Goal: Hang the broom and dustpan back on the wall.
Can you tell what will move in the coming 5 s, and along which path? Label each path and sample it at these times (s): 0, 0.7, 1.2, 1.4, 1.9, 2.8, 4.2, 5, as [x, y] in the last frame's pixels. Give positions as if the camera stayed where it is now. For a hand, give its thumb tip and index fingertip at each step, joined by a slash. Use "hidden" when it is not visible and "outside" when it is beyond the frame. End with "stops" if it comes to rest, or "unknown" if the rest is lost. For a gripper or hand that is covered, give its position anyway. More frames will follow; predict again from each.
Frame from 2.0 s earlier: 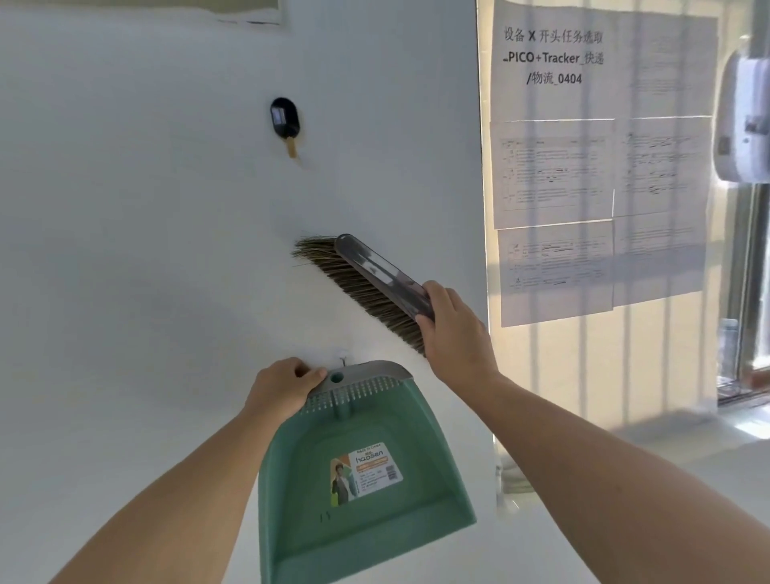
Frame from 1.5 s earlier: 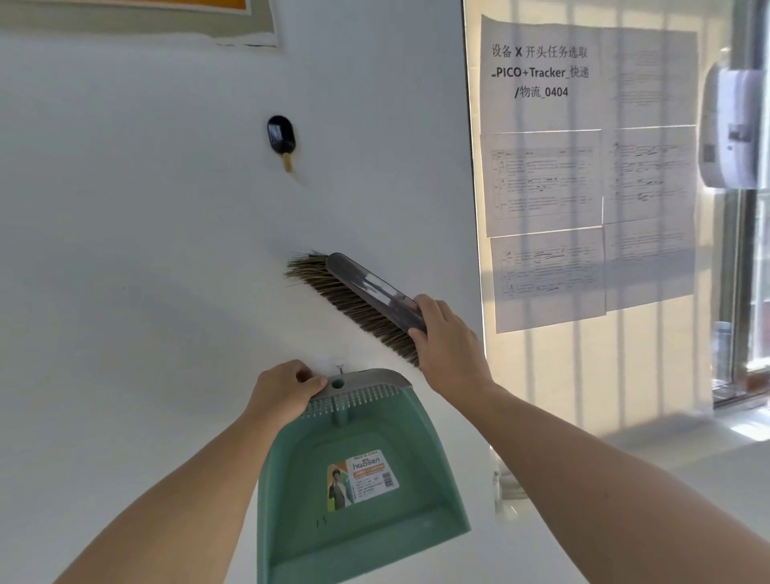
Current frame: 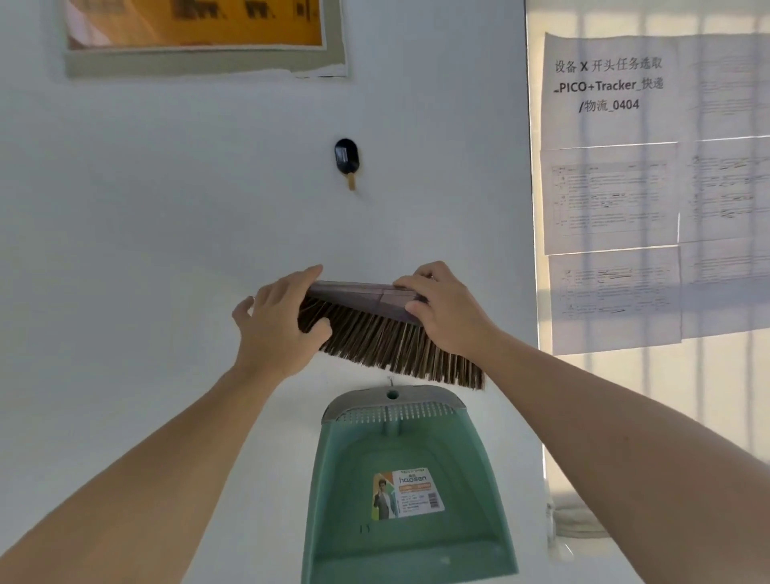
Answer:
brown bristle broom head: [379, 323] [382, 338] [383, 347] [383, 349] [384, 351] [390, 355] stops
left hand: [323, 320]/[316, 266] [345, 329]/[346, 302] [343, 340]/[343, 313] [343, 344]/[341, 316] [344, 345]/[338, 324] [351, 352]/[344, 324] [321, 429]/[293, 347] outside
right hand: [410, 299]/[395, 281] [409, 306]/[396, 276] [428, 343]/[424, 304] [427, 346]/[425, 307] [424, 350]/[427, 306] [429, 357]/[431, 311] [393, 421]/[393, 351] outside

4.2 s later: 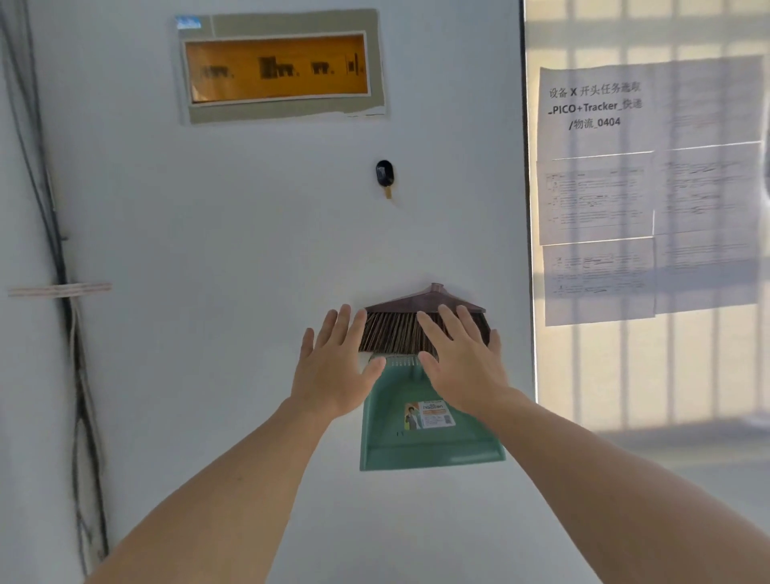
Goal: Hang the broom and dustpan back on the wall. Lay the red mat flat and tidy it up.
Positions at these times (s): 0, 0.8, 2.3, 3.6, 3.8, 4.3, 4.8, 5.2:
left hand: [380, 350]/[361, 303] outside outside outside outside outside outside outside
right hand: [423, 347]/[423, 306] outside outside outside outside outside outside outside

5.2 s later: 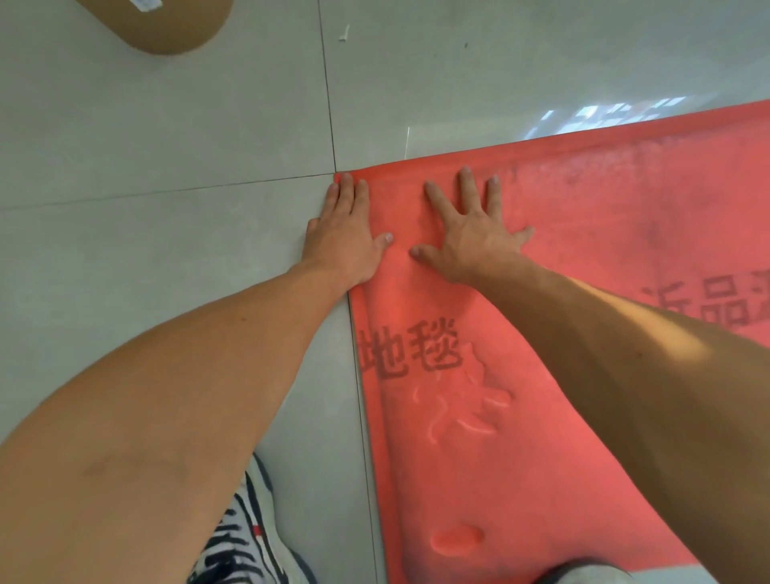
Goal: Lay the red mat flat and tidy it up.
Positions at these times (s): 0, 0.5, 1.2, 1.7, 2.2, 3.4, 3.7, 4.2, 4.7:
red floor mat: [632, 373] [623, 373] [644, 378] [621, 375] [623, 373] [626, 358] [610, 364] [617, 369] [614, 361]
left hand: [388, 230]/[354, 173] [386, 229]/[358, 170] [418, 219]/[407, 162] [394, 226]/[386, 170] [389, 224]/[386, 168] [381, 228]/[383, 169] [380, 229]/[383, 169] [385, 229]/[383, 169] [375, 243]/[375, 171]
right hand: [413, 245]/[431, 178] [384, 234]/[396, 166] [429, 211]/[444, 153] [406, 221]/[423, 161] [401, 218]/[423, 164] [446, 218]/[485, 158] [442, 220]/[483, 162] [441, 218]/[478, 160] [393, 240]/[394, 178]

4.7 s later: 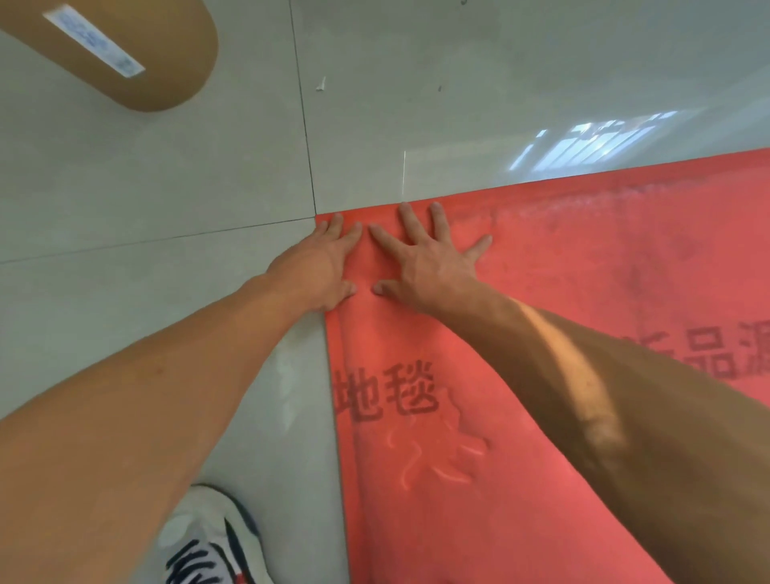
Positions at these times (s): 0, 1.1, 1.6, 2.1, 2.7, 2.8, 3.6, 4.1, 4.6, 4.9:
red floor mat: [602, 403] [630, 390] [621, 384] [631, 396] [629, 397] [628, 391] [584, 381] stops
left hand: [357, 285]/[355, 214] [377, 429]/[369, 330] [387, 441]/[374, 345] outside/[379, 495] outside/[380, 535] outside/[382, 537] outside/[610, 518] outside outside outside
right hand: [373, 282]/[373, 221] [400, 417]/[400, 330] [415, 446]/[407, 361] outside/[413, 538] outside/[460, 554] outside/[471, 554] outside/[761, 565] outside outside outside

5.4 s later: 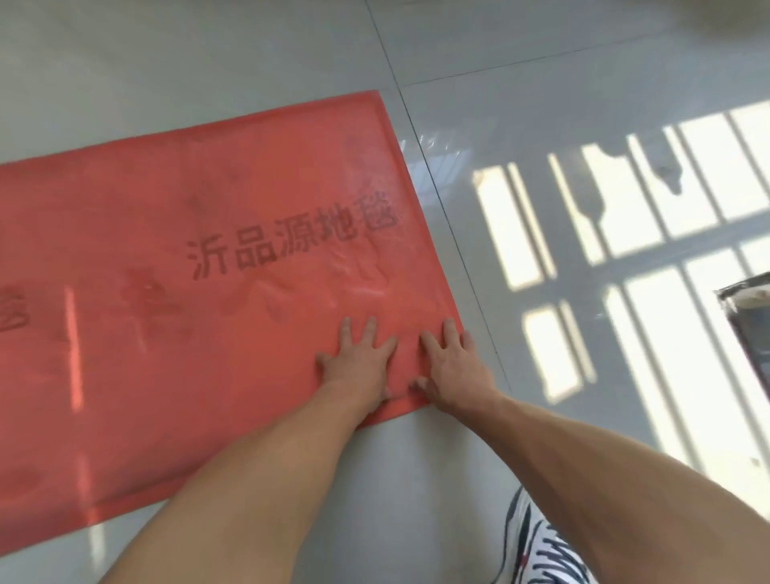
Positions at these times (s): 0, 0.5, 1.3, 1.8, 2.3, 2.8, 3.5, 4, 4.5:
left hand: [387, 390]/[396, 331] [374, 392]/[380, 319] [360, 253]/[358, 181] [367, 256]/[364, 196] [341, 157]/[324, 90] [338, 164]/[323, 102] [287, 164]/[246, 129] [227, 175]/[185, 132] [222, 190]/[175, 147]
right hand: [412, 379]/[424, 326] [416, 365]/[417, 319] [383, 246]/[397, 204] [383, 235]/[378, 200] [366, 142]/[353, 93] [360, 147]/[348, 97] [318, 185]/[318, 144] [268, 188]/[271, 147] [269, 188]/[268, 152]

